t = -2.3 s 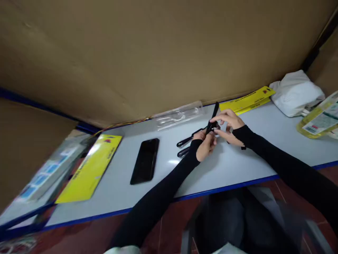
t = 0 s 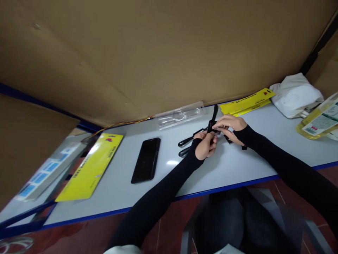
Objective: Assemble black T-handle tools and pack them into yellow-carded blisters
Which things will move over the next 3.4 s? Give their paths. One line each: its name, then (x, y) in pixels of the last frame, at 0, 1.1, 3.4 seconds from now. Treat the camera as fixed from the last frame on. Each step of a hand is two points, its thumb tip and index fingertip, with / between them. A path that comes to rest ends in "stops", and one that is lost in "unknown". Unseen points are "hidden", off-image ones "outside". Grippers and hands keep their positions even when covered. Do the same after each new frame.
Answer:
black T-handle bar: (211, 125) (213, 125) (204, 124)
left hand: (218, 132)/(214, 138) (217, 132)/(215, 137) (201, 127)/(202, 131)
right hand: (218, 127)/(213, 131) (219, 134)/(218, 137) (229, 122)/(235, 126)

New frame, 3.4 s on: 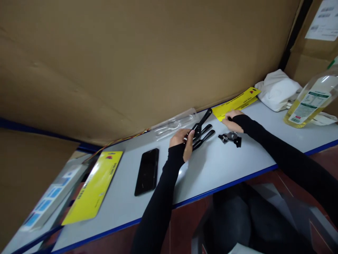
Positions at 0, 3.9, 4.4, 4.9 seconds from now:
black T-handle bar: (198, 128) (191, 134) stops
black T-handle bar: hidden (226, 123) (224, 129) (219, 122)
clear plastic blister: hidden (189, 131) (174, 123) (173, 124)
left hand: (194, 131)/(196, 136) (186, 131)/(185, 127) (172, 123)/(167, 117) (215, 126)/(213, 125)
right hand: (221, 122)/(227, 126) (215, 113)/(217, 114) (211, 118)/(214, 122) (213, 102)/(213, 118)

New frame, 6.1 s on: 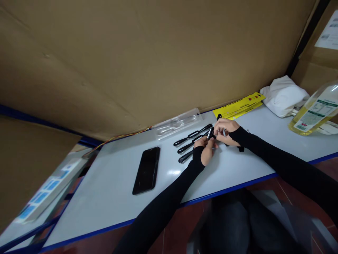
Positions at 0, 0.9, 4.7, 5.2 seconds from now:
black T-handle bar: (211, 133) (209, 131) (211, 132) (225, 129)

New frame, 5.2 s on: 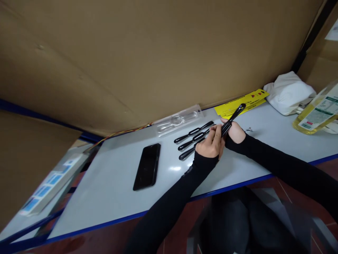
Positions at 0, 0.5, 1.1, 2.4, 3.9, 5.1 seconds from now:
black T-handle bar: (226, 127) (204, 122) (198, 133) (199, 132) (198, 132) (196, 127)
left hand: (219, 135)/(218, 124) (201, 124)/(204, 129) (195, 132)/(195, 134) (199, 131)/(198, 131) (200, 138)/(199, 135) (197, 128)/(196, 125)

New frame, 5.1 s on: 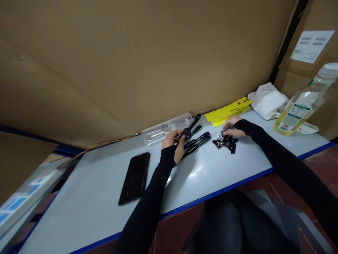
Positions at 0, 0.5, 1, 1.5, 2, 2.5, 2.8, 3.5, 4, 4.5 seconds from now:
black T-handle bar: (186, 133) (203, 145) (204, 139) (201, 143) (201, 143) (201, 145) (203, 145) stops
small square metal plate: (227, 129) (223, 128) (203, 138) (202, 141) (202, 142) (202, 144) (204, 144) stops
left hand: (187, 134)/(186, 132) (203, 142)/(196, 143) (206, 141)/(202, 137) (204, 139)/(202, 138) (204, 139)/(202, 137) (205, 141)/(202, 140) (205, 142)/(203, 140) (210, 142)/(207, 141) (207, 143)/(205, 141) (207, 143)/(205, 141)
right hand: (223, 134)/(224, 131) (219, 128)/(224, 125) (202, 136)/(207, 134) (203, 138)/(204, 141) (206, 135)/(207, 138) (234, 131)/(228, 128) (232, 132)/(232, 131) (205, 146)/(208, 145) (221, 115)/(227, 118) (221, 131)/(225, 128)

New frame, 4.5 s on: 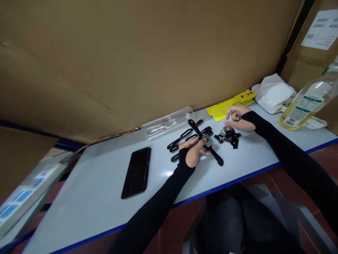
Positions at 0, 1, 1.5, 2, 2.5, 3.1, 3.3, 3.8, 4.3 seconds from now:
right hand: (223, 126)/(228, 122) (205, 134)/(213, 134) (207, 135)/(211, 136) (206, 137)/(210, 138) (204, 137)/(210, 137) (214, 127)/(214, 122) (210, 129)/(213, 121) (207, 136)/(208, 135) (202, 143)/(211, 141)

